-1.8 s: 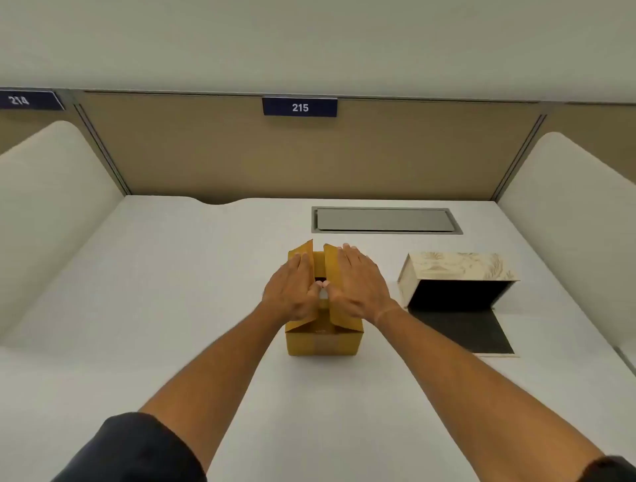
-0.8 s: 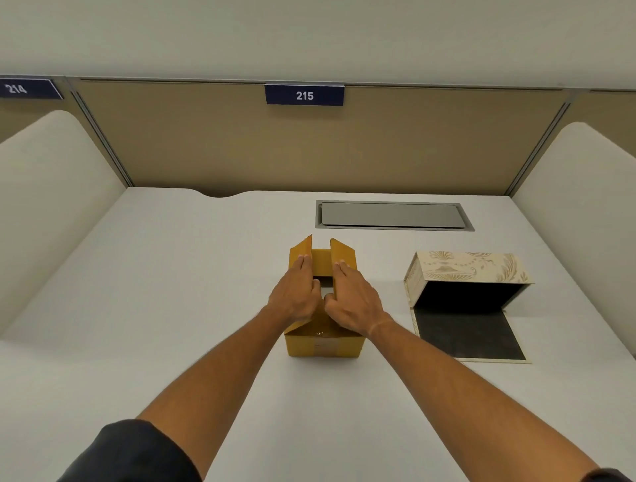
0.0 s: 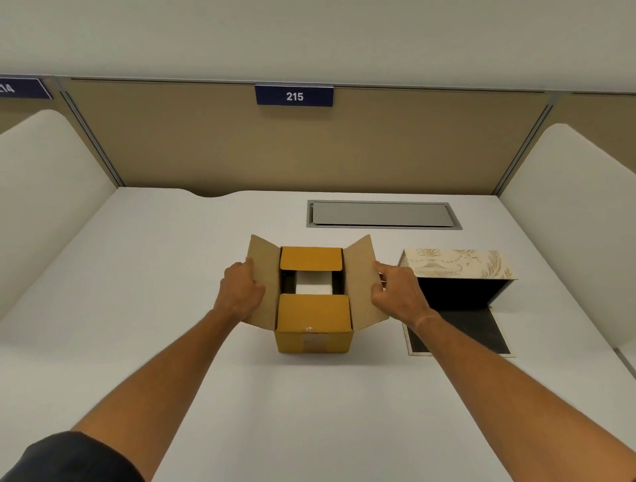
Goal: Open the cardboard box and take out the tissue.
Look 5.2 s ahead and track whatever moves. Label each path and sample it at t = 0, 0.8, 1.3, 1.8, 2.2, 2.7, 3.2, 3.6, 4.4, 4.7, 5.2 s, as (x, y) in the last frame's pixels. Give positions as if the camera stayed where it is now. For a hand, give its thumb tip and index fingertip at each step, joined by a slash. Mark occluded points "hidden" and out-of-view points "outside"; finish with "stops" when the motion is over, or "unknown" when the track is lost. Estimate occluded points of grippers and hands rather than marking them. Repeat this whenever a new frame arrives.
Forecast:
left hand: (254, 280)/(252, 271) (280, 283)/(272, 295) (274, 287)/(281, 293) (279, 282)/(272, 279) (305, 285)/(304, 288) (304, 290)/(304, 302) (319, 352)/(327, 329) (320, 344)/(327, 327) (313, 312)/(308, 289) (289, 284)/(267, 257) (289, 299)/(272, 266)
right hand: (374, 285)/(375, 262) (350, 289)/(354, 304) (349, 288)/(344, 289) (344, 276)/(350, 270) (328, 270)/(325, 267) (332, 246)/(330, 242) (331, 248)/(325, 232) (333, 256)/(325, 249) (326, 256)/(324, 236) (317, 269)/(324, 251) (305, 278)/(324, 281)

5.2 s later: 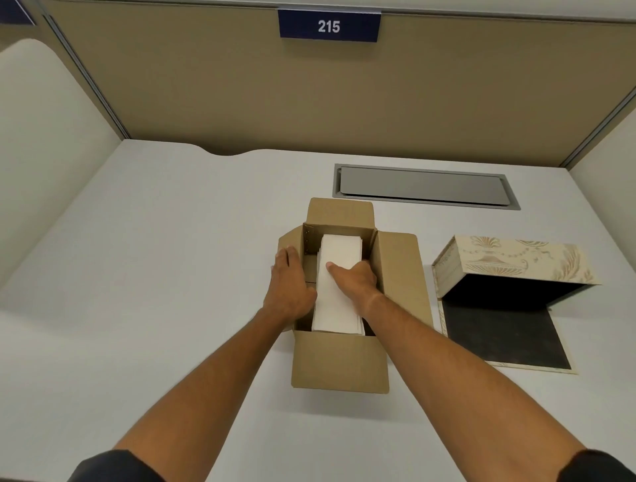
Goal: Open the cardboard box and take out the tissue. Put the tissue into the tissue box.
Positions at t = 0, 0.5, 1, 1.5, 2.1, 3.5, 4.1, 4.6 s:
stack of white tissues: (338, 284) (331, 282) (331, 280) (341, 278) (448, 314) outside (629, 354) (622, 328)
left hand: (311, 287)/(292, 246) (312, 287)/(295, 249) (306, 281)/(295, 250) (305, 265)/(300, 259) (360, 242)/(380, 273) (522, 318)/(503, 316) (478, 305)/(468, 309) (471, 297)/(464, 300)
right hand: (331, 264)/(352, 266) (319, 263)/(332, 271) (323, 261)/(331, 263) (340, 238)/(342, 234) (434, 223)/(422, 215) outside/(607, 343) (595, 331)/(574, 330) (579, 311)/(566, 315)

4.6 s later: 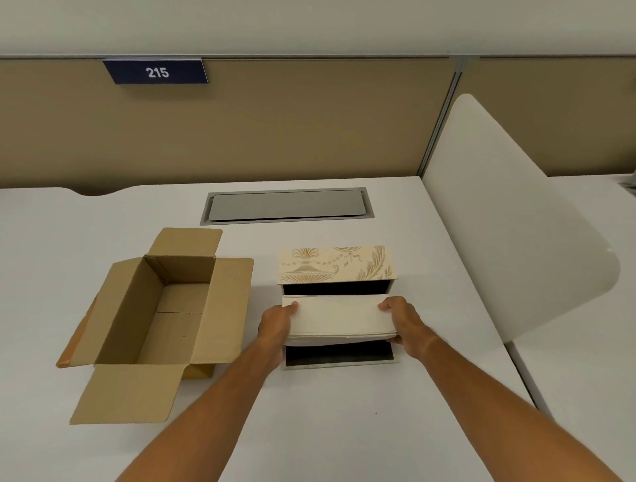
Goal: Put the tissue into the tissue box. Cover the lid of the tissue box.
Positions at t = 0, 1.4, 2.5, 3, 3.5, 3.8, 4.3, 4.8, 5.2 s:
stack of white tissues: (338, 318) (346, 318) (347, 312) stops
left hand: (295, 305)/(296, 309) (321, 356)/(318, 288) (327, 336)/(306, 288) (279, 301)/(276, 306) (274, 290)/(280, 308) (276, 288)/(283, 307) (280, 287)/(287, 307) (278, 296)/(283, 311) (279, 284)/(286, 301)
right hand: (383, 304)/(380, 309) (361, 355)/(346, 287) (356, 325)/(360, 285) (398, 295)/(390, 316) (402, 290)/(391, 308) (401, 289)/(395, 306) (397, 290)/(389, 311) (395, 291)/(386, 312) (401, 283)/(389, 306)

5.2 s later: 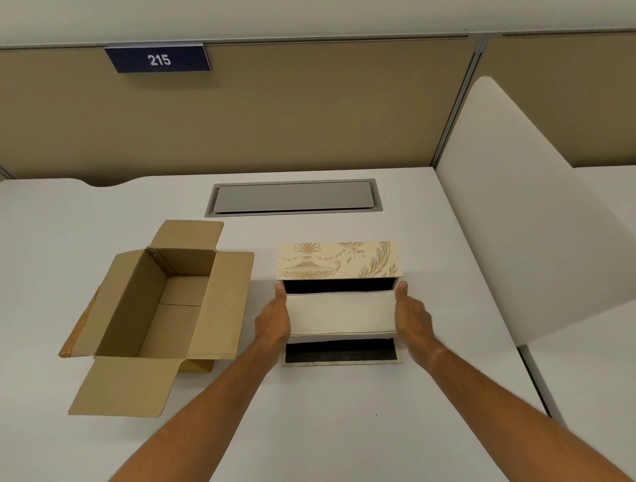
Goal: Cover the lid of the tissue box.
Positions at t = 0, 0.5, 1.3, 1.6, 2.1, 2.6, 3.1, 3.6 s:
stack of white tissues: (341, 315) (342, 328) stops
cream patterned tissue box: (340, 280) (339, 278) (340, 280) (340, 287) (341, 301) (341, 315) (343, 324) (343, 324)
left hand: (277, 280)/(287, 297) (287, 255)/(289, 266) (288, 270)/(288, 269) (288, 279)/(288, 283) (288, 298)/(286, 288) (289, 333)/(286, 317) (291, 356)/(289, 333) (288, 360)/(293, 345)
right hand: (406, 282)/(393, 304) (387, 252)/(396, 266) (392, 267)/(389, 267) (394, 277)/(390, 272) (396, 296)/(394, 287) (396, 330)/(394, 315) (397, 352)/(395, 334) (399, 358)/(392, 338)

